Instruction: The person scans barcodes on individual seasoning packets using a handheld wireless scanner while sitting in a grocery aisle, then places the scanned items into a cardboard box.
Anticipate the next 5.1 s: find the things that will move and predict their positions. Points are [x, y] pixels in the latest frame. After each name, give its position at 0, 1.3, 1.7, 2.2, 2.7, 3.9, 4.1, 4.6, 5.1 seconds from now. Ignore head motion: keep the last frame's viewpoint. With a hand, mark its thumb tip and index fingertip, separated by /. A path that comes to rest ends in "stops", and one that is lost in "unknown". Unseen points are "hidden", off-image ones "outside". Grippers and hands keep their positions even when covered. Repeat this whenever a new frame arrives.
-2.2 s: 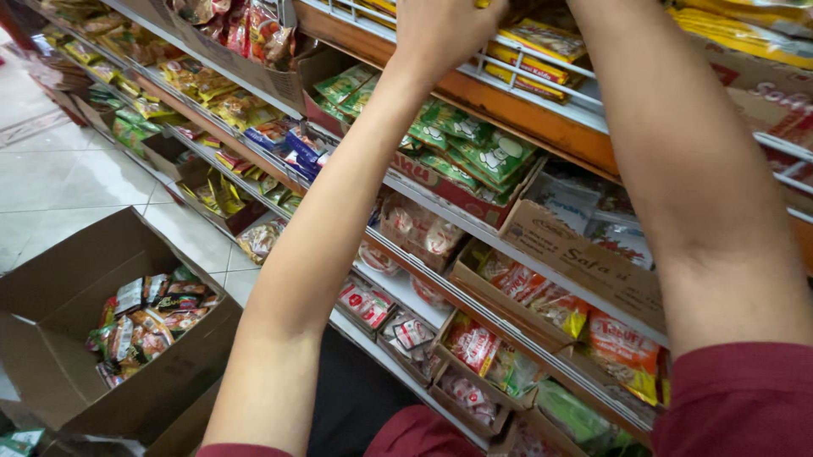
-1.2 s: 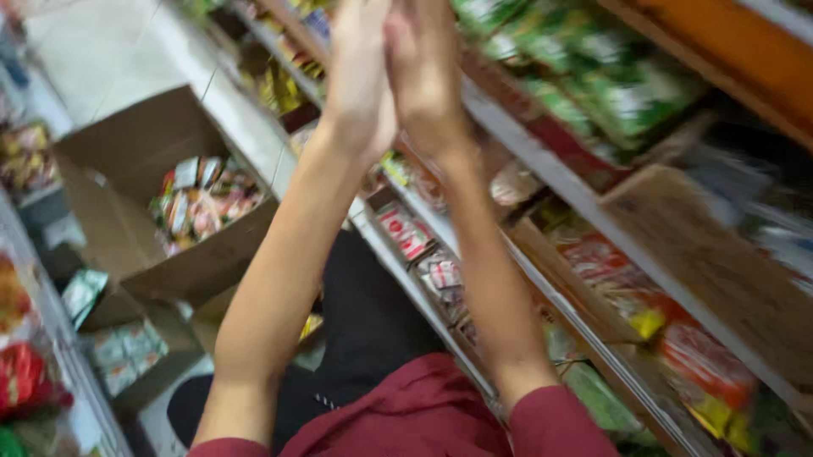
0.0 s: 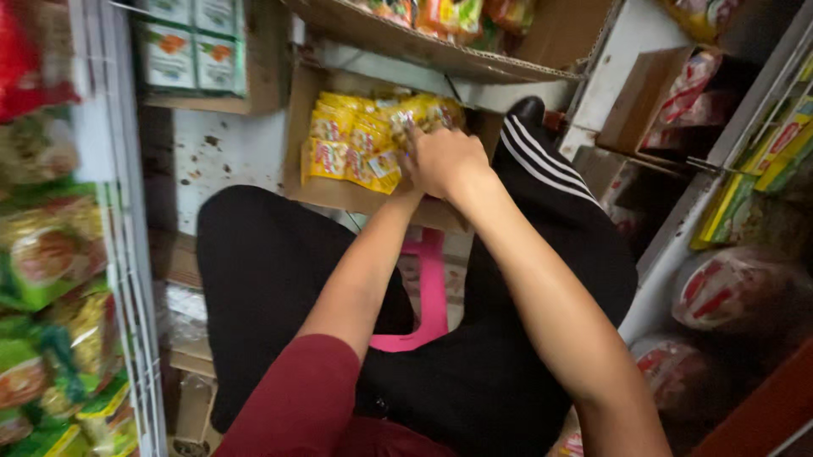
black handheld barcode scanner: [417, 155] [402, 145] [402, 141] [401, 133] [443, 142] [500, 171] [498, 178] [486, 191] [444, 199]
strip of yellow Masako seasoning packets: hidden hidden [390, 182] [398, 173] [377, 160] [403, 166] [407, 170] [385, 187] [325, 180]
left hand: [443, 146]/[432, 126] [406, 182]/[383, 158] [383, 164]/[357, 138] [388, 172]/[382, 160] [373, 150]/[373, 133] [383, 181]/[393, 157] [393, 188]/[398, 161] [345, 168]/[373, 168] [330, 113]/[331, 176]
right hand: [404, 160]/[420, 146] [414, 180]/[424, 143] [413, 179]/[431, 149] [411, 167]/[428, 134] [424, 171]/[435, 153] [440, 179]/[466, 163] [444, 178]/[465, 167] [459, 189]/[459, 168] [397, 203]/[413, 189]

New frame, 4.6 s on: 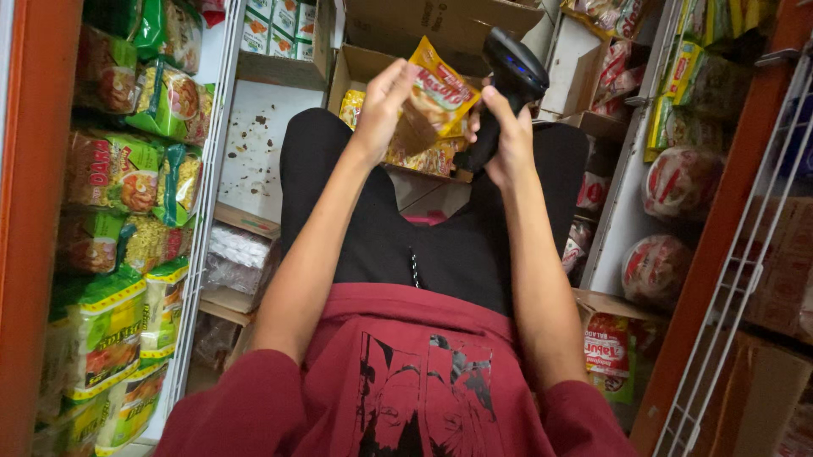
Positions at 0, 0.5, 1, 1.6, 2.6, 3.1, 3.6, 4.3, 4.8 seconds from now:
black handheld barcode scanner: [508, 83] [480, 88] [493, 100] [500, 84] [463, 118] [487, 156] [461, 137] [478, 100] [464, 123]
strip of yellow Masako seasoning packets: [436, 91] [398, 75] [423, 73] [431, 82] [423, 89] [427, 92] [435, 74] [422, 86] [432, 67]
left hand: [414, 67]/[428, 78] [418, 17]/[408, 63] [384, 32]/[435, 40] [431, 89]/[436, 77] [420, 120]/[429, 86] [427, 128]/[434, 85] [421, 113]/[423, 48] [421, 103]/[408, 76] [418, 82]/[408, 51]
right hand: [488, 90]/[487, 85] [442, 105]/[453, 100] [458, 103]/[471, 99] [468, 103]/[483, 90] [468, 154]/[477, 113] [512, 188]/[508, 142] [459, 177]/[460, 131] [463, 136]/[475, 92] [472, 160]/[480, 117]

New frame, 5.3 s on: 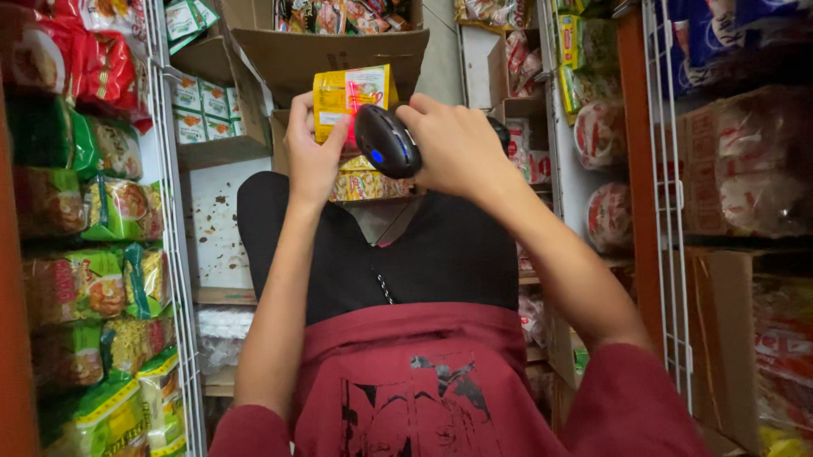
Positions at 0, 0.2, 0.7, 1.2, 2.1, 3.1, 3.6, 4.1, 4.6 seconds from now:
black handheld barcode scanner: [387, 141] [401, 142] [395, 133] [439, 83] [421, 132] [419, 132] stops
strip of yellow Masako seasoning packets: [349, 105] [348, 104] [354, 95] [382, 98] [359, 90] [367, 86] stops
left hand: [346, 116]/[330, 97] [347, 113]/[330, 95] [352, 112]/[339, 91] [381, 114]/[380, 91] [352, 84]/[348, 62] [378, 110]/[346, 50] [377, 112]/[347, 53] stops
right hand: [416, 168]/[407, 125] [430, 166]/[422, 126] [413, 169]/[396, 116] [416, 114]/[406, 88] [456, 165]/[442, 115] [451, 158]/[443, 119] [447, 153]/[441, 121] [449, 157]/[438, 121] [445, 157]/[434, 121]

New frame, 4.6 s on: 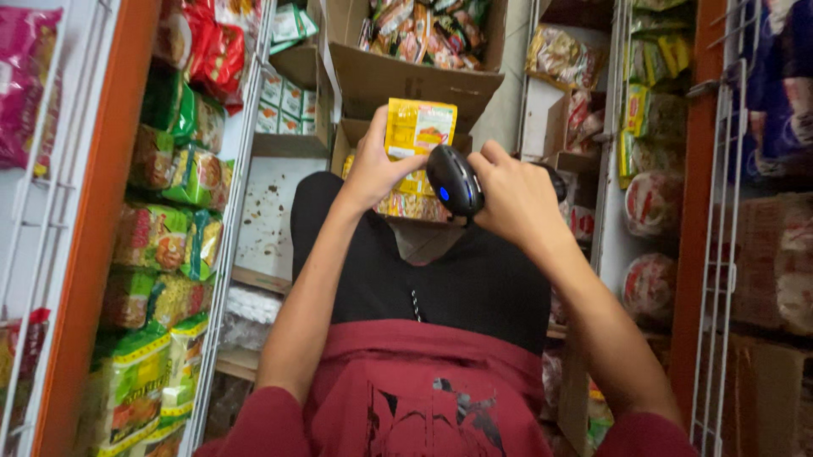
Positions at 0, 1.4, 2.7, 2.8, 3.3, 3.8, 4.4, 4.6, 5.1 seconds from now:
black handheld barcode scanner: [455, 182] [469, 181] [491, 83] [500, 67] [488, 81] [451, 145] [464, 163] [463, 163] [474, 170]
strip of yellow Masako seasoning packets: [420, 133] [413, 122] [427, 122] [428, 108] [416, 102] [418, 99] [419, 111] stops
left hand: [428, 157]/[408, 112] [417, 145]/[400, 93] [423, 112]/[426, 84] [425, 91]/[425, 55] [440, 103]/[423, 47] [419, 116]/[405, 75] [425, 138]/[407, 87] stops
right hand: [480, 204]/[475, 171] [494, 207]/[486, 167] [462, 121]/[465, 96] [467, 106]/[470, 88] [458, 116]/[473, 87] [477, 177]/[469, 132] [487, 190]/[482, 150] [487, 191]/[482, 152] [494, 197]/[491, 161]

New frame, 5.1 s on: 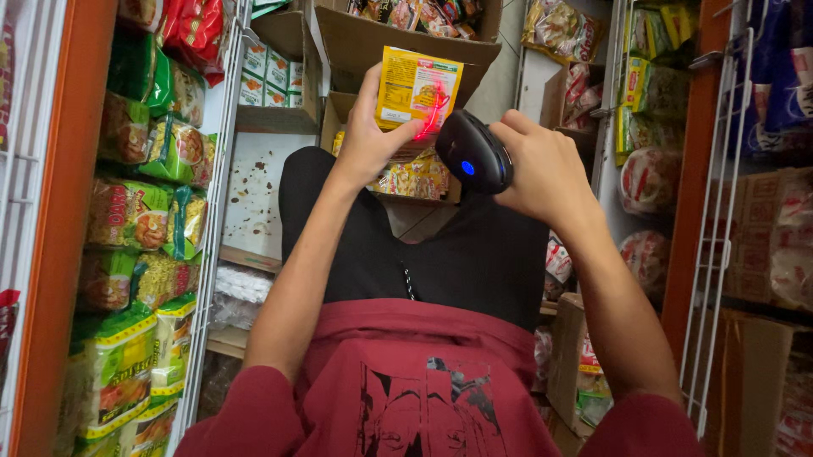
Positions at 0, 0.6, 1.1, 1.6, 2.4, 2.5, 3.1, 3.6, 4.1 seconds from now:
black handheld barcode scanner: [474, 152] [454, 149] [474, 104] [471, 160] [483, 115] [479, 109] [455, 141] [465, 155] [474, 155]
strip of yellow Masako seasoning packets: [418, 91] [422, 91] [417, 120] [411, 111] [421, 122] [419, 126] [413, 119] stops
left hand: [423, 123]/[402, 65] [417, 126]/[411, 70] [421, 127]/[420, 97] [413, 127]/[406, 88] [421, 138]/[425, 103] [419, 127]/[423, 104] [418, 133]/[410, 94] [416, 138]/[403, 87] [415, 137]/[402, 85]
right hand: [496, 180]/[492, 142] [468, 179]/[455, 130] [463, 143]/[467, 115] [492, 185]/[487, 147] [462, 148]/[461, 135] [462, 145]/[463, 134] [479, 171]/[471, 127] [492, 182]/[484, 141] [500, 183]/[490, 143]

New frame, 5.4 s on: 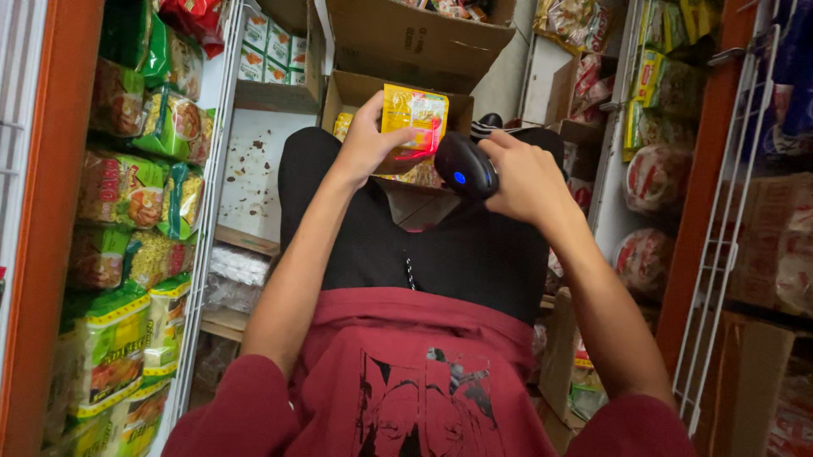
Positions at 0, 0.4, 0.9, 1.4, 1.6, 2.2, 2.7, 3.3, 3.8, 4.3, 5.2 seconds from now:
black handheld barcode scanner: [466, 166] [466, 165] [479, 122] [461, 156] [463, 174] [469, 162] [499, 95] [520, 106] [510, 103] [469, 152] [499, 120]
strip of yellow Masako seasoning packets: [414, 123] [412, 118] [423, 107] [416, 116] [416, 116] [407, 109] [422, 89] [442, 107] [412, 108] [410, 101] [429, 126]
left hand: [416, 132]/[412, 104] [414, 128]/[410, 102] [421, 141]/[425, 91] [412, 131]/[409, 90] [410, 131]/[405, 85] [406, 119]/[402, 73] [431, 115]/[407, 24] [433, 109]/[405, 58] [421, 109]/[418, 80] [413, 108]/[409, 81] [435, 142]/[442, 108]
right hand: [491, 193]/[481, 154] [491, 193]/[482, 150] [460, 157]/[456, 133] [484, 183]/[480, 148] [488, 201]/[480, 162] [483, 191]/[474, 147] [469, 126]/[467, 83] [491, 110]/[486, 73] [477, 134]/[491, 95] [487, 175]/[480, 151] [458, 153]/[469, 108]

